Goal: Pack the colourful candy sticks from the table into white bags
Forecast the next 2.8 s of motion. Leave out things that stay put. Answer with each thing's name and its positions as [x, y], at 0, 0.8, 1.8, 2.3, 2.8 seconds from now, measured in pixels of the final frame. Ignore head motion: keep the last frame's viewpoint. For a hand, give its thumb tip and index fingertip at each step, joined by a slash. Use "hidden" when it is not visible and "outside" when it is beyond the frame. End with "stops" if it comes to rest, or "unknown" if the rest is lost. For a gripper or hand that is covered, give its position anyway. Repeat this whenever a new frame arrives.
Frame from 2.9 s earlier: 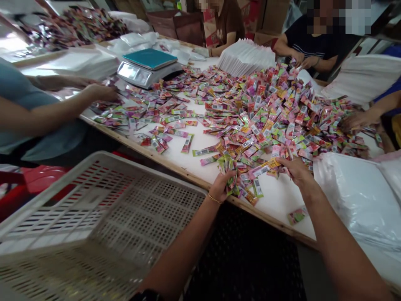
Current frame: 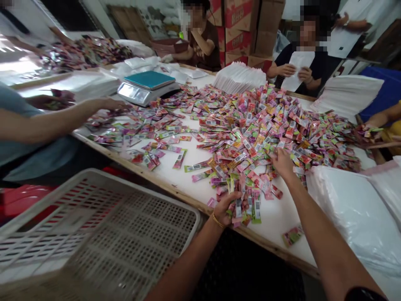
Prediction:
right hand: [272, 156]/[275, 149] [241, 158]/[247, 151] [232, 162]/[231, 159] [234, 140]/[239, 139] unknown

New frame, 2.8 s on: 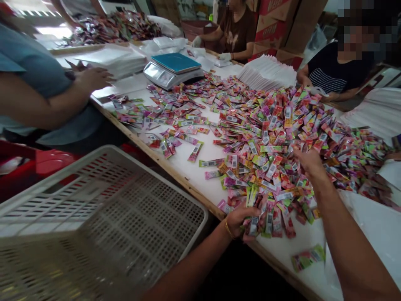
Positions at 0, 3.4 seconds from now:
left hand: [260, 214]/[262, 219] [262, 212]/[255, 215]

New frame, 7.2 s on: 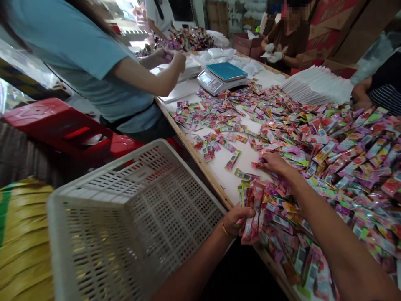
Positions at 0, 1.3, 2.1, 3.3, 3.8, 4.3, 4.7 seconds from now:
bunch of colourful candy sticks: [252, 212] [253, 206] [254, 207] [252, 205] [253, 206] [251, 206] [242, 205]
left hand: [252, 213]/[259, 215] [254, 208]/[259, 212] [253, 208]/[259, 211] [253, 205]/[259, 207] [252, 207]/[260, 209] [253, 205]/[260, 206] [240, 202]/[248, 202]
right hand: [263, 164]/[263, 161] [303, 191]/[304, 188] [278, 177]/[278, 170] [297, 180]/[299, 177] [294, 173]/[295, 170] [305, 178]/[308, 178] [287, 205]/[290, 202]

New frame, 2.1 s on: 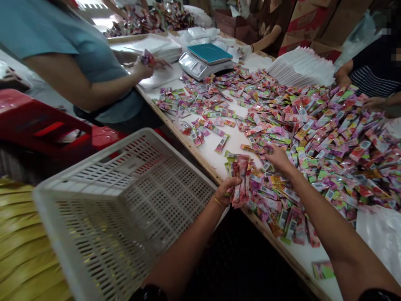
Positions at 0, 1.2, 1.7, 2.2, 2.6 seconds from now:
bunch of colourful candy sticks: [239, 181] [238, 180] [239, 180] [237, 180] [228, 180]
left hand: [238, 181]/[244, 184] [239, 179]/[245, 181] [238, 181]/[245, 182] [238, 179]/[245, 180] [226, 177]/[233, 177]
right hand: [261, 155]/[262, 150] [278, 156]/[280, 154] [275, 151]/[277, 148] [283, 152]/[286, 153] [268, 177]/[271, 175]

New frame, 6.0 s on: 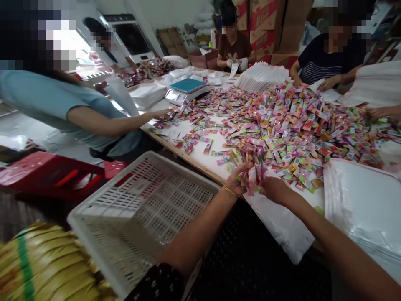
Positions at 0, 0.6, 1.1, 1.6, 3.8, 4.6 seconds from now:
bunch of colourful candy sticks: [253, 170] [261, 170] [266, 176] [266, 178] [291, 161] hidden
white bag: [285, 222] [279, 222] [288, 232] [293, 231] [297, 208] [291, 212]
left hand: [252, 165]/[251, 170] [268, 167]/[264, 168] [275, 183]/[269, 174] [277, 192]/[270, 184] [296, 183]/[291, 161] unknown
right hand: [264, 190]/[263, 189] [264, 199]/[263, 200] [273, 195]/[271, 195] [278, 189]/[277, 183] [302, 159]/[295, 158] [276, 185]/[277, 185]

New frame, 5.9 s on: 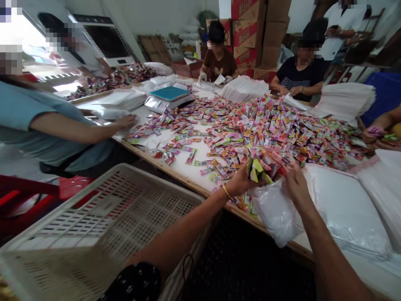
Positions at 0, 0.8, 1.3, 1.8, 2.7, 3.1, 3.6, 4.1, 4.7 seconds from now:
bunch of colourful candy sticks: [264, 168] [271, 167] [271, 161] [279, 165] [282, 168] [281, 167] [281, 172] [278, 194] [271, 171]
white bag: [277, 209] [267, 203] [260, 192] [263, 192] [267, 199] [267, 202] [271, 205] [252, 218] [262, 199]
left hand: [266, 184]/[262, 167] [265, 192]/[267, 176] [254, 176]/[258, 162] [262, 168]/[264, 162] [277, 188]/[274, 168] [283, 191]/[280, 154] [285, 193]/[281, 163] [278, 205]/[276, 193] [274, 187]/[279, 164]

